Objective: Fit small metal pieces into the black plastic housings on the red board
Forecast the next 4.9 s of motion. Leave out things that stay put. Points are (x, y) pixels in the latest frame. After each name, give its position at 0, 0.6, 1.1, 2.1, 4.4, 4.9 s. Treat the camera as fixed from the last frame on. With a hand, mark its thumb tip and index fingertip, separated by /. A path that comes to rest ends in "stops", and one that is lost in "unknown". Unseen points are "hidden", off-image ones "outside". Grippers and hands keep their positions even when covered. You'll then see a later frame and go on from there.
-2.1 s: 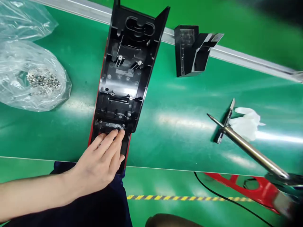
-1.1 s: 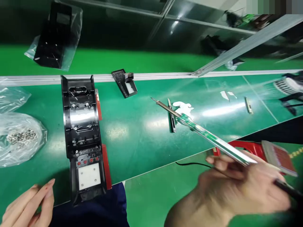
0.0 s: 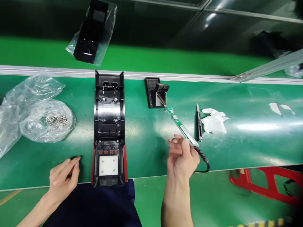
black plastic housing: (110, 126) (110, 126) (108, 122) (144, 118) (171, 39) (171, 39)
black plastic housing: (92, 32) (92, 32) (92, 32) (92, 32) hidden (103, 15)
clear plastic sleeve bag: (24, 101) (24, 101) (24, 101) (80, 90) (152, 35) (152, 35)
clear plastic sleeve bag: (106, 35) (106, 35) (106, 35) (106, 35) hidden (118, 30)
left hand: (76, 159)/(80, 158) (84, 135)/(83, 120) (36, 148)/(30, 137) (40, 65)/(47, 67) unknown
right hand: (183, 135)/(181, 133) (138, 139)/(136, 132) (118, 117)/(115, 121) (167, 107)/(163, 113) unknown

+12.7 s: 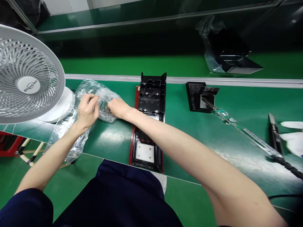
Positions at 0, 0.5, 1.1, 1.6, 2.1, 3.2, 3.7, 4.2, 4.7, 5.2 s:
small metal pieces: hidden hidden hidden (131, 144) (133, 139) (130, 149) (127, 143) (125, 143) (139, 138) hidden
small metal pieces: hidden hidden hidden (191, 167) (180, 161) (169, 152) (156, 136) (154, 135) (162, 143) (174, 148)
left hand: (98, 101)/(99, 97) (109, 113)/(108, 111) (110, 110)/(107, 111) (133, 145)/(128, 144) (134, 139)/(133, 138) (129, 147)/(132, 146) (125, 143)/(129, 143) (123, 142)/(126, 142) (138, 138)/(140, 139) (143, 130)/(142, 132)

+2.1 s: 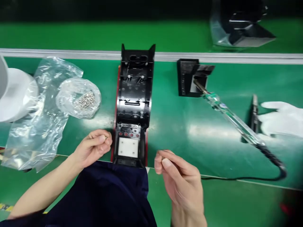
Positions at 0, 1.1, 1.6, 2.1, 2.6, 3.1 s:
small metal pieces: (106, 137) (106, 147) (103, 140) (101, 139) (118, 132) hidden
small metal pieces: (161, 158) (150, 146) (137, 128) (136, 126) (144, 135) (157, 140)
left hand: (107, 138)/(107, 135) (105, 145)/(108, 144) (102, 139)/(105, 139) (99, 138)/(102, 139) (117, 131)/(119, 132) (124, 121)/(123, 123)
right hand: (161, 157)/(162, 150) (152, 146)/(148, 143) (142, 127)/(138, 128) (138, 126)/(137, 126) (147, 136)/(144, 131) (158, 139)/(157, 138)

